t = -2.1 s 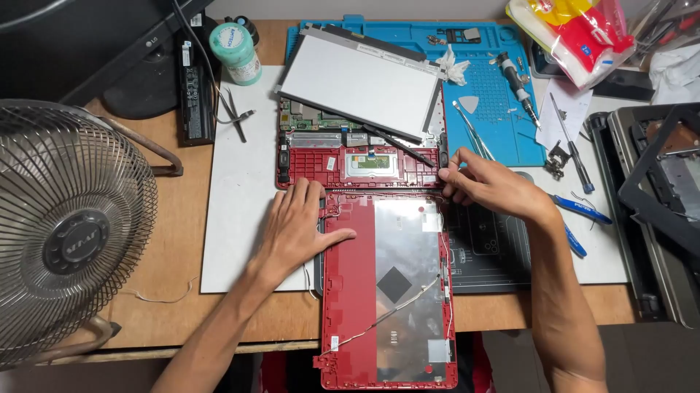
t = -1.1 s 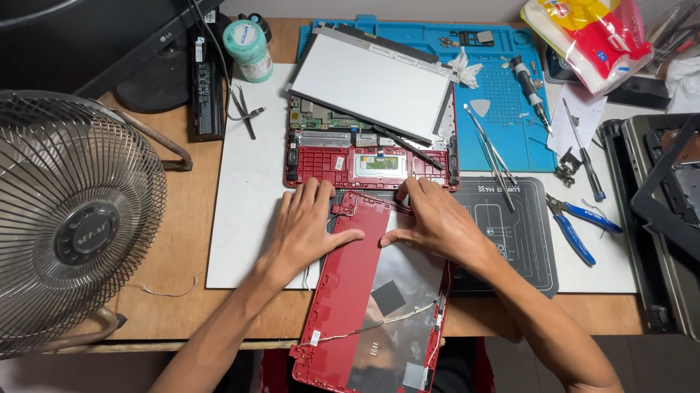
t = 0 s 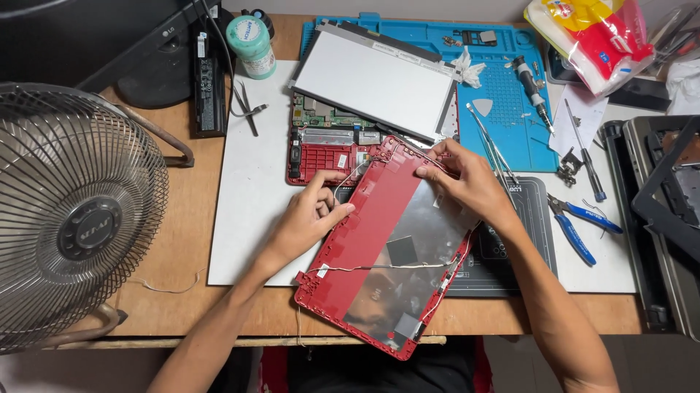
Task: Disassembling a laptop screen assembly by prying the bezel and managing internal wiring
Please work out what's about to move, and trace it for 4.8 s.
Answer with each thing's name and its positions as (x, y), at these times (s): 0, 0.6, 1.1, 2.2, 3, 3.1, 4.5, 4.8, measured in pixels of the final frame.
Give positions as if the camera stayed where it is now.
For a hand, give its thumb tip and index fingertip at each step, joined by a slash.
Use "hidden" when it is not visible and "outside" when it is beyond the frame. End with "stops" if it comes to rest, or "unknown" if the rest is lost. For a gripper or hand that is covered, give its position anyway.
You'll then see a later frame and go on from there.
white antenna wire: (335, 194) (345, 194) (364, 163) stops
left hand: (348, 208)/(344, 177) (353, 200)/(351, 175) (368, 171)/(370, 161) (363, 171)/(366, 170) (363, 175)/(369, 173) (363, 176)/(369, 172) (357, 172)/(365, 168) (355, 171)/(363, 168)
right hand: (418, 173)/(428, 164) (426, 166)/(435, 157) (426, 166)/(432, 161) (416, 175)/(411, 164) (396, 188)/(385, 173) stops

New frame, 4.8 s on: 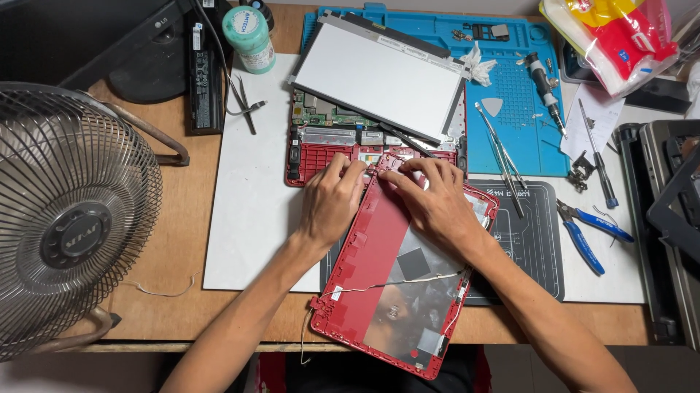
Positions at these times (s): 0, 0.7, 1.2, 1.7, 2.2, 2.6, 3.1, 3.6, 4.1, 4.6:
left hand: (357, 175)/(365, 172) (361, 179)/(365, 175) (358, 180)/(362, 175) (354, 176)/(361, 172) (356, 180)/(361, 177) (357, 177)/(363, 174) (357, 174)/(361, 175) (353, 179)/(358, 181) (357, 178)/(358, 179) (365, 184)/(357, 191)

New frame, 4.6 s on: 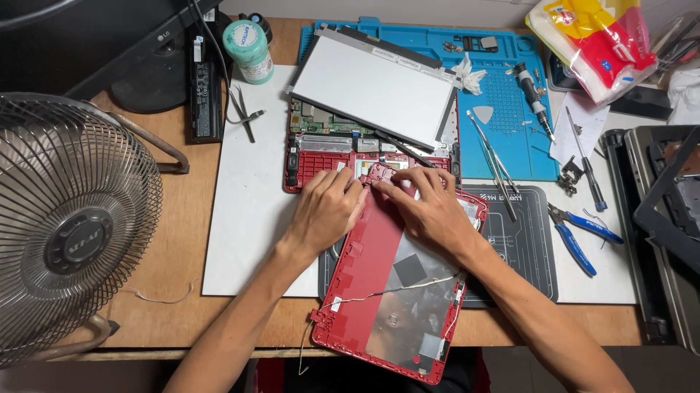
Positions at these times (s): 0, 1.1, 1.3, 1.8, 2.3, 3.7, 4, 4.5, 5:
red laptop lid cover: (398, 269) (397, 269) (397, 267) (399, 270) (400, 277) (388, 126) (391, 156) (377, 203) (360, 222)
white antenna wire: (364, 182) (351, 193) (352, 192) (348, 197) (345, 204) (353, 335) stops
left hand: (362, 189)/(354, 196) (363, 189)/(367, 168) (366, 193)/(369, 167) (370, 195)/(366, 155) (374, 217)/(376, 205) (317, 155)/(300, 136) (280, 126)/(293, 120) (304, 149)/(306, 154) (332, 169)/(336, 162)
right hand: (393, 199)/(378, 187) (428, 172)/(427, 169) (420, 175)/(425, 175) (417, 176)/(429, 178) (423, 179)/(436, 175) (482, 142)/(480, 109) (482, 142)/(474, 116) (461, 168)/(453, 152) (438, 181)/(431, 166)

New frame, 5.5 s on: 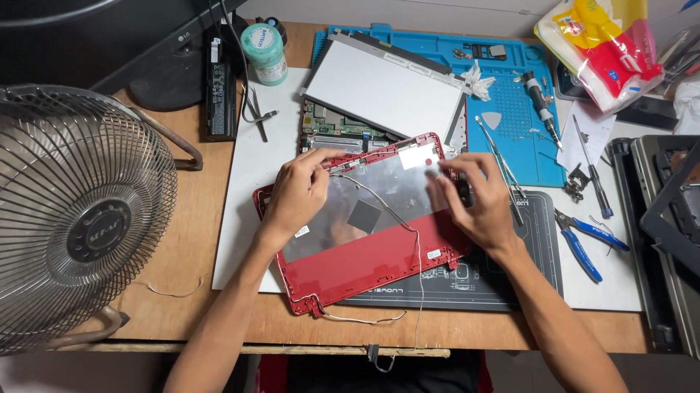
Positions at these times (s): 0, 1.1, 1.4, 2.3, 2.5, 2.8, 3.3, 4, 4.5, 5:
thin silver webcam cable: (418, 242) (435, 242) (437, 255) (520, 212) (520, 160) (503, 136) (531, 251) (544, 168) (546, 220) (507, 231)
left hand: (319, 168)/(348, 156) (339, 174)/(360, 161) (341, 175)/(359, 163) (342, 176)/(356, 165) (341, 175)/(356, 164) (341, 176)/(353, 163) (340, 177)/(352, 167) (338, 179)/(352, 169) (331, 174)/(355, 162) (328, 171)/(356, 152)
right hand: (443, 178)/(444, 163) (411, 215)/(408, 203) (432, 228)/(413, 199) (540, 221)/(514, 214) (531, 162)/(518, 163) (511, 140)/(506, 139) (586, 285)/(575, 304) (564, 173)/(568, 176) (418, 202)/(416, 172) (384, 190)/(385, 181)

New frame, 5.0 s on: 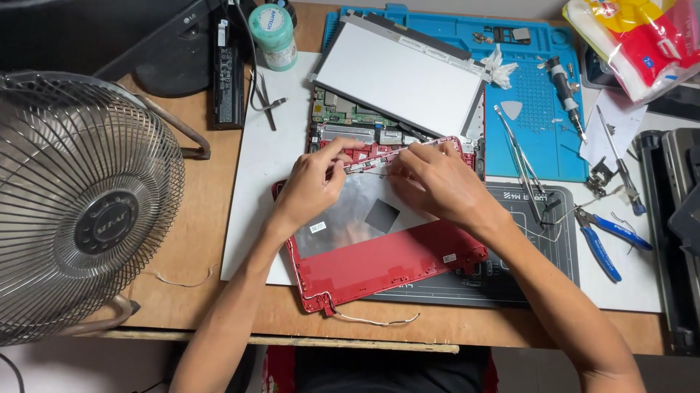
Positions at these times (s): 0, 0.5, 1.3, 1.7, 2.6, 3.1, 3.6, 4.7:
thin silver webcam cable: (525, 229) (530, 236) (533, 240) (533, 240) (529, 231) (532, 236) (533, 242) (535, 242)
left hand: (338, 164)/(368, 144) (352, 167)/(370, 147) (361, 171)/(371, 155) (362, 170)/(371, 154) (360, 174)/(373, 153) (362, 174)/(370, 158) stops
right hand: (396, 184)/(397, 174) (395, 185)/(398, 172) (398, 187)/(399, 175) (393, 180)/(391, 168) (390, 173)/(391, 168) (386, 181)/(389, 174) (384, 180)/(385, 173) (382, 174)/(385, 168)

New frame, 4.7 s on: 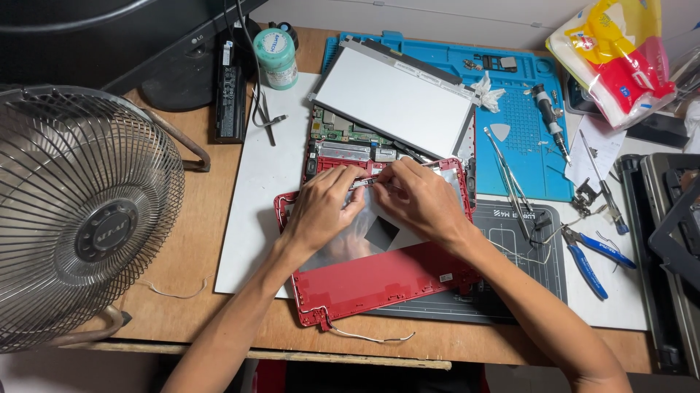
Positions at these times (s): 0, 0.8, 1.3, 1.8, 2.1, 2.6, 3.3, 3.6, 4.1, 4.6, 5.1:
thin silver webcam cable: (523, 257) (522, 258) (522, 256) (520, 255) (522, 251) (521, 239) (522, 240) (524, 242) (527, 246) (527, 240) (493, 190)
left hand: (361, 189)/(367, 177) (361, 190)/(368, 178) (361, 190)/(368, 179) (344, 183)/(366, 174) (347, 184)/(366, 175) (358, 194)/(369, 191) (354, 195)/(372, 191) (355, 197)/(373, 193) (361, 194)/(382, 189) stops
right hand: (377, 190)/(381, 184) (378, 189)/(380, 184) (379, 188)/(381, 183) (380, 188)/(381, 183) (385, 190)/(383, 185) (394, 190)/(391, 186) (393, 199)/(389, 196) (393, 198)/(390, 195) (395, 189)/(392, 180) (403, 190)/(399, 181) (423, 177)/(418, 171)

